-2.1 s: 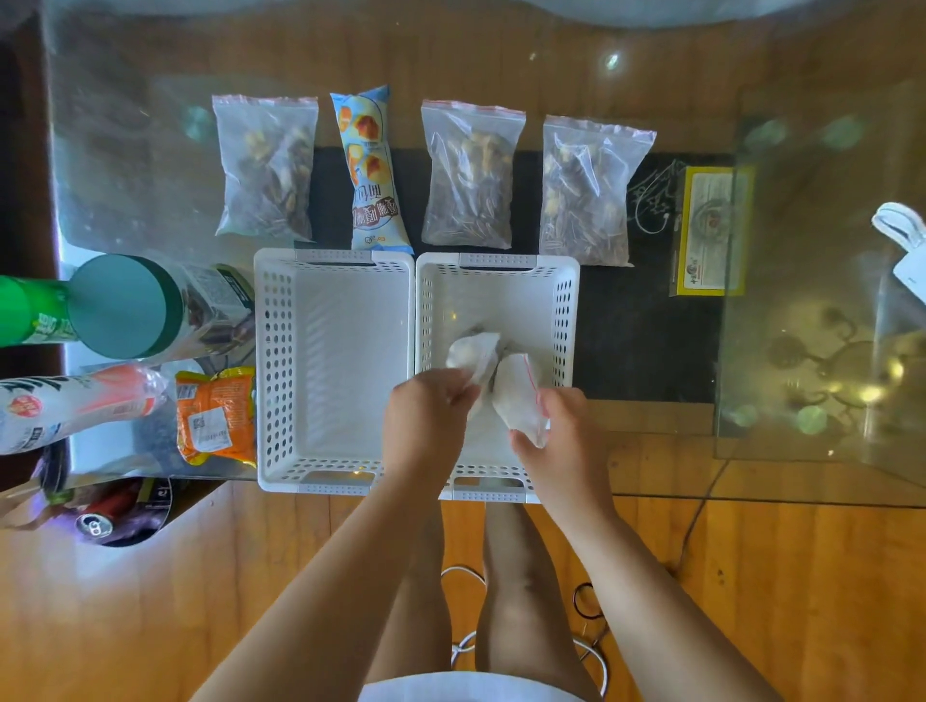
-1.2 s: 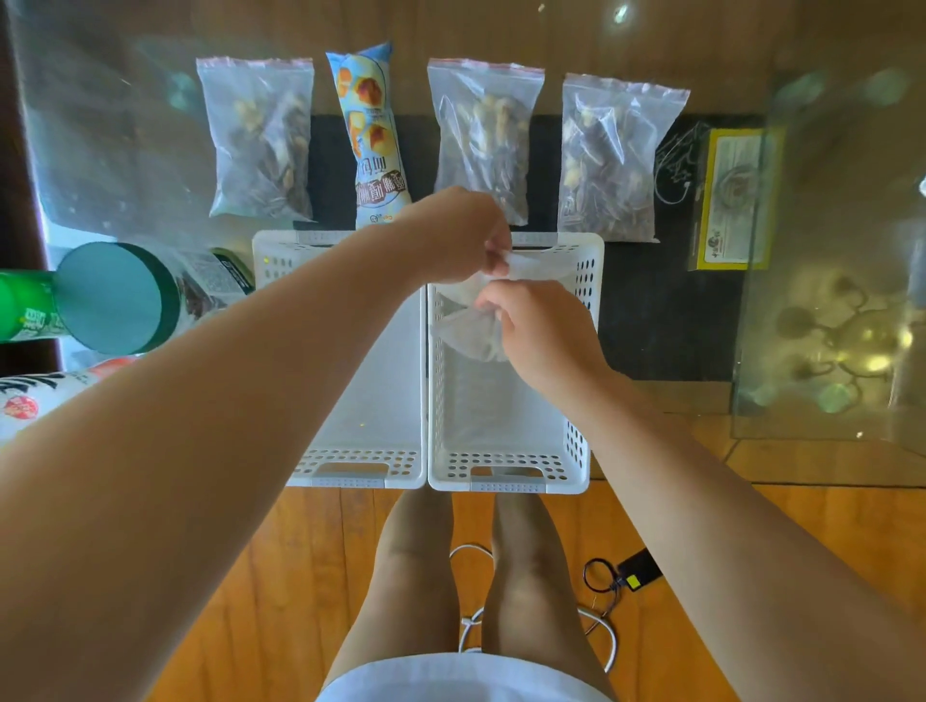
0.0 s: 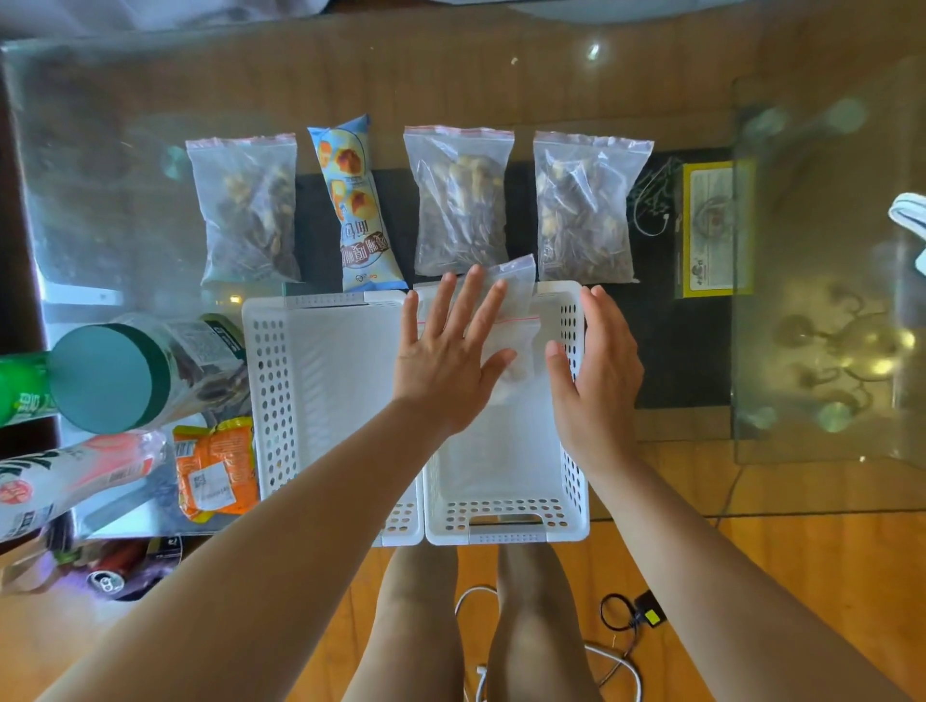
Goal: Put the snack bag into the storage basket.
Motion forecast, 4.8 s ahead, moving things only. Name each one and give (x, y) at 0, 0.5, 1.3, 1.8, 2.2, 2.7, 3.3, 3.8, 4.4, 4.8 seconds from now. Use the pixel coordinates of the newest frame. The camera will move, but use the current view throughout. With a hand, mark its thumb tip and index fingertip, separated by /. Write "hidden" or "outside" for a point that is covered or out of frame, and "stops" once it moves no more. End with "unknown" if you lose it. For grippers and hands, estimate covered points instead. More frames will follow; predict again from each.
clear zip bag of snacks: (460, 198) (460, 198) (507, 143) (496, 161) (494, 173) (507, 193) (510, 173) (558, 384) (506, 470) (491, 437)
clear zip bag of snacks: (586, 207) (586, 207) (622, 205) (626, 215) (646, 225) (652, 230) (691, 259) (622, 477) (478, 526) (458, 503)
left hand: (510, 345)/(496, 275) (479, 152)/(474, 109) (512, 160)/(503, 136) (449, 123)/(443, 157) (468, 155)/(456, 170) (500, 167)/(477, 198) (471, 136)/(450, 186) (530, 317)/(579, 291) (489, 447)/(508, 435) (481, 429)/(493, 399)
right hand: (553, 336)/(580, 289) (575, 158)/(584, 111) (632, 190)/(634, 187) (686, 189)/(678, 192) (665, 207)/(665, 215) (675, 232)/(699, 260) (730, 259)/(732, 278) (685, 503)/(659, 462) (517, 523)/(509, 525) (476, 494)/(471, 481)

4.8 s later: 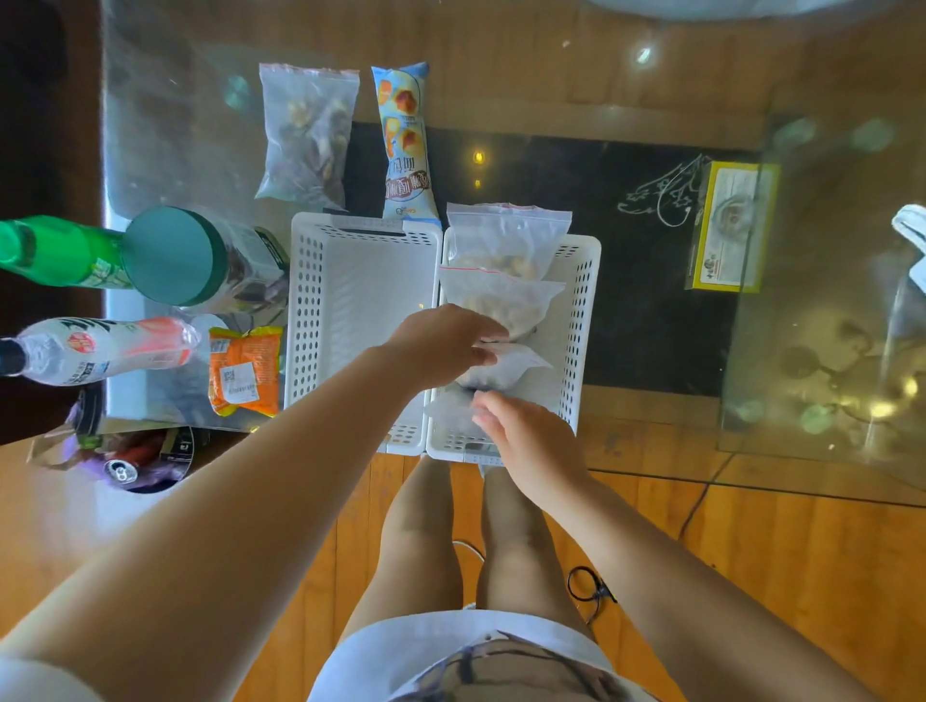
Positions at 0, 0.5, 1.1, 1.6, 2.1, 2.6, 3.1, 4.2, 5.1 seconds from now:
clear zip bag of snacks: (499, 365) (494, 358) (473, 346) stops
clear zip bag of snacks: (307, 136) (307, 136) (307, 136) (307, 136) (307, 136) (319, 149) (274, 140) (292, 129) (680, 402)
left hand: (492, 352)/(505, 331) (459, 321)/(464, 319) (326, 335)/(287, 297) (252, 280)/(251, 232) (254, 281)/(218, 200) (262, 288)/(233, 212) (259, 284)/(228, 209) (256, 280)/(223, 208) (565, 412)/(576, 364)
right hand: (480, 405)/(476, 399) (458, 453)/(430, 409) (447, 383)/(449, 319) (433, 373)/(433, 313) (281, 136)/(284, 121) (312, 90)/(315, 60) (264, 142)/(276, 140) (301, 107)/(306, 131) (722, 403)/(701, 430)

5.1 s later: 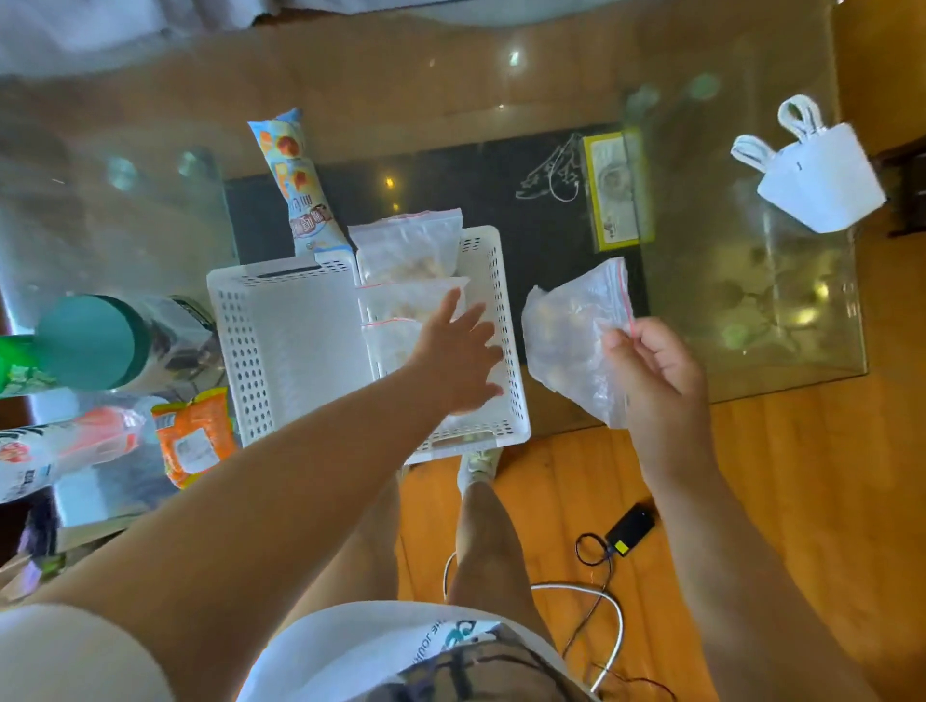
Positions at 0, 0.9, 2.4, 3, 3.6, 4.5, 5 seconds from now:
clear zip bag of snacks: (579, 340) (495, 336) (513, 345) stops
long blue snack packet: (298, 185) (298, 185) (298, 185) (293, 171) (247, 181) (324, 364) (331, 363)
orange snack packet: (197, 439) (197, 439) (197, 439) (206, 438) (189, 438) (287, 367) (286, 373)
left hand: (504, 384)/(504, 340) (431, 367)/(445, 366) (185, 451)/(150, 442) (206, 447)/(174, 440) (176, 461)/(140, 446) (285, 390)/(270, 370) (298, 416)/(270, 369)
right hand: (605, 329)/(596, 356) (508, 319)/(505, 333) (367, 336)/(374, 293) (272, 221)/(279, 198) (247, 232)/(236, 192) (325, 412)/(319, 365) (324, 441)/(338, 379)

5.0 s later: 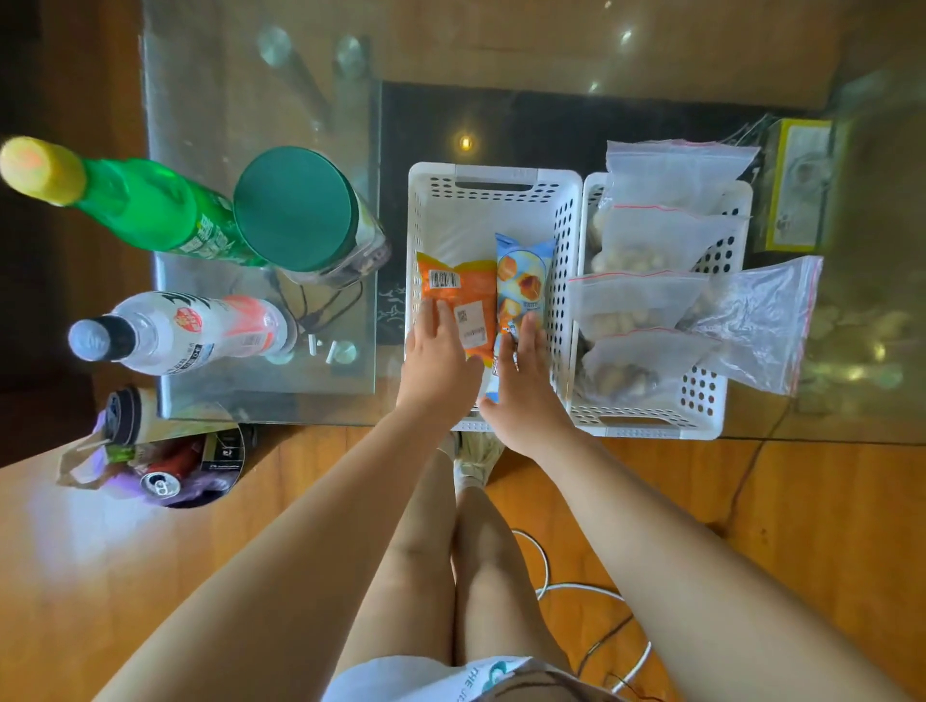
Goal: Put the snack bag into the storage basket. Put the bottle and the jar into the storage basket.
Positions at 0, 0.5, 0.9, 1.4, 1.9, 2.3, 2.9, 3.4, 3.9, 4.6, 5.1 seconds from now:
long blue snack packet: (518, 301) (489, 327) stops
orange snack packet: (459, 302) (435, 317) stops
clear jar with green lid: (308, 214) (308, 214) (308, 214) (294, 218) (286, 287) (292, 349) (316, 349) (316, 349) (316, 349) (316, 349) (321, 336)
green soda bottle with yellow cap: (148, 207) (148, 207) (148, 207) (148, 207) (148, 207) (148, 207) (153, 208) (324, 218) (339, 238) (346, 242) (346, 243)
white and pink drink bottle with dark cap: (188, 329) (188, 329) (188, 329) (178, 337) (147, 336) (127, 331) (137, 300) (213, 251) (258, 237) (266, 234) (266, 234)
left hand: (469, 353)/(443, 293) (430, 334)/(428, 284) (136, 343)/(80, 274) (165, 362)/(153, 307) (150, 360)/(105, 302) (101, 326)/(116, 291) (104, 290)/(133, 270) (182, 233)/(218, 220) (234, 212)/(267, 201) (263, 274)/(219, 230) (315, 364)/(302, 306)
right hand: (485, 388)/(512, 322) (492, 370)/(490, 337) (382, 291)/(370, 251) (258, 257)/(311, 128) (291, 347)/(265, 230) (310, 395)/(249, 279) (104, 228)/(103, 163) (305, 224)/(312, 169) (313, 251)/(313, 193) (325, 259)/(319, 198) (325, 261)/(315, 199)

